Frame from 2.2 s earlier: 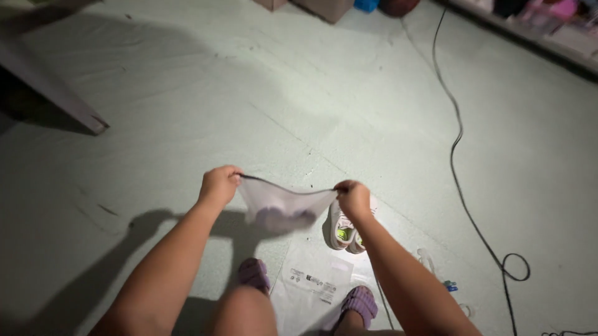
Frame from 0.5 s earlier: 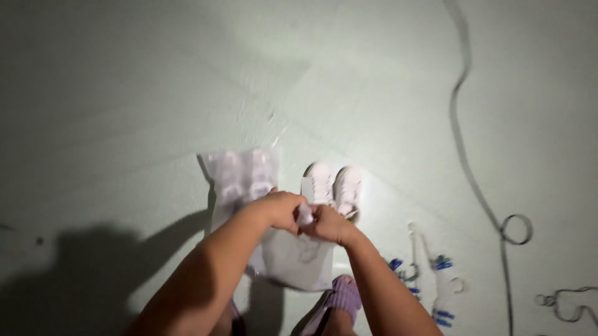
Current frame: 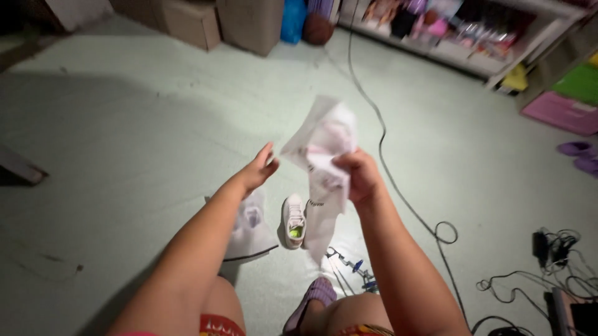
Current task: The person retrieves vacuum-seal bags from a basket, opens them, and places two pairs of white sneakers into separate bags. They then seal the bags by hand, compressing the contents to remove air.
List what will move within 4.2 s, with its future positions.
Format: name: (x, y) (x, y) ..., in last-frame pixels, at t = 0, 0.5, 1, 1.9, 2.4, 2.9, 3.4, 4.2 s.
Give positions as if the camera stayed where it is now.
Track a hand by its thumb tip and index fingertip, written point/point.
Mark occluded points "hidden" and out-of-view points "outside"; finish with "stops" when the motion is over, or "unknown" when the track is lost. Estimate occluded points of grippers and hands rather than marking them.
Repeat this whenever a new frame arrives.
frosted zip bag with printed label: (322, 168) (374, 200) (307, 270) (264, 291) (263, 297) (260, 274) (255, 266) (240, 184)
left hand: (279, 159)/(270, 144) (321, 248)/(335, 252) (292, 242)/(299, 231) (260, 245)/(265, 228) (255, 248)/(259, 230) (254, 239)/(240, 239) (226, 247)/(248, 244) (223, 224)/(225, 219)
right hand: (340, 161)/(325, 137) (428, 166)/(410, 152) (298, 237)/(307, 221) (294, 254)/(290, 238) (286, 250)/(286, 241) (309, 244)/(294, 246) (273, 257)/(271, 245) (290, 233)/(286, 225)

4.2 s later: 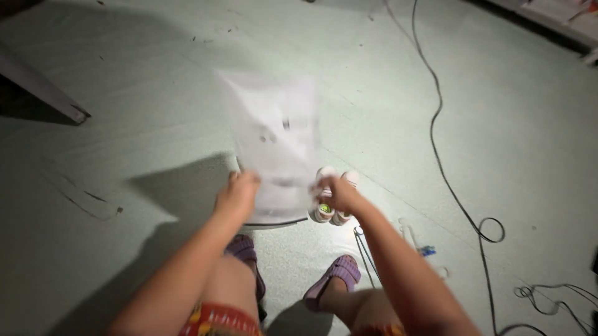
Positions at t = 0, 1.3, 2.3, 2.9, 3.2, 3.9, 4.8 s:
frosted zip bag with printed label: (274, 145) (291, 138) (207, 179) (200, 222) (168, 251) (240, 252) (311, 232)
pair of white sneakers with green insoles: (335, 198) (357, 201) (319, 243) (307, 251) (276, 277) (304, 281) (366, 312)
left hand: (254, 185)/(256, 180) (262, 135)/(273, 123) (262, 190)/(273, 177) (252, 243)/(259, 222) (224, 269)/(221, 258) (273, 188)/(272, 183) (346, 263)/(348, 247)
right hand: (320, 202)/(316, 193) (377, 215)/(380, 214) (357, 277)/(359, 265) (315, 296)/(337, 263) outside/(299, 287) outside/(321, 293) outside

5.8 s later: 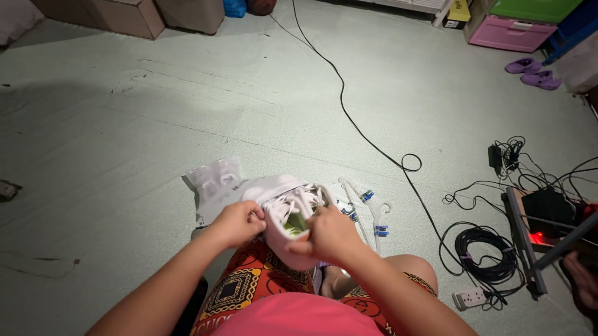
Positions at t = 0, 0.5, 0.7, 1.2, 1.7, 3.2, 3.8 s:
frosted zip bag with printed label: (245, 198) (242, 190) (231, 196) (243, 183) (259, 182) (251, 185) (240, 191)
pair of white sneakers with green insoles: (295, 222) (292, 224) (291, 224) (287, 223) (283, 219) (269, 220) (263, 211)
left hand: (261, 223)/(259, 217) (274, 202)/(272, 200) (279, 190)/(278, 188) (295, 177)/(297, 176) (252, 215)/(247, 213) (242, 220)/(237, 206) (244, 232)/(238, 216)
right hand: (288, 252)/(315, 240) (292, 270)/(308, 240) (292, 271)/(309, 241) (288, 274)/(307, 243) (285, 260)/(302, 233) (279, 259)/(290, 230) (268, 232)/(283, 208)

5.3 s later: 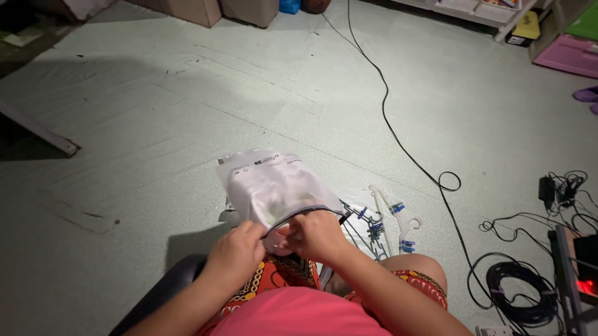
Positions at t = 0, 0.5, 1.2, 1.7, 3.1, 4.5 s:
frosted zip bag with printed label: (278, 189) (270, 195) (262, 210) (249, 203) (237, 204) (207, 194)
pair of white sneakers with green insoles: (283, 205) (270, 195) (261, 200) (252, 196) (243, 197) (207, 194)
left hand: (261, 242)/(264, 231) (248, 251)/(245, 232) (221, 262)/(232, 257) (238, 252)/(245, 247) (234, 240)/(233, 235) (174, 216)/(164, 198)
right hand: (282, 246)/(293, 234) (274, 237)/(279, 205) (280, 231)/(276, 199) (268, 254)/(258, 238) (262, 225)/(262, 219) (247, 174)/(245, 177)

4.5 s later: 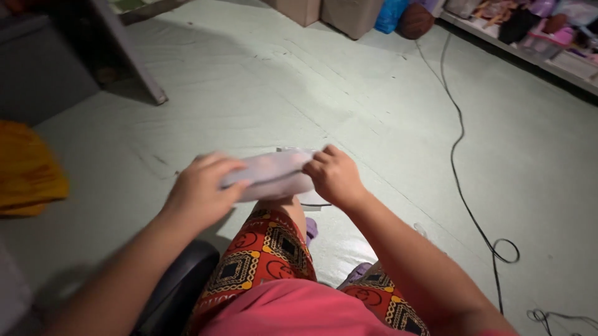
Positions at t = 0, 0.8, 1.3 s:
frosted zip bag with dark-insoled shoes: (314, 196) (309, 174) (324, 190)
frosted zip bag with printed label: (273, 175) (269, 170) (264, 164)
pair of white sneakers with green insoles: (273, 175) (269, 171) (262, 162)
left hand: (243, 185)/(240, 167) (255, 167)/(253, 166) (263, 186)/(255, 184)
right hand: (309, 170)/(307, 171) (336, 188)/(332, 190) (335, 212)/(335, 216)

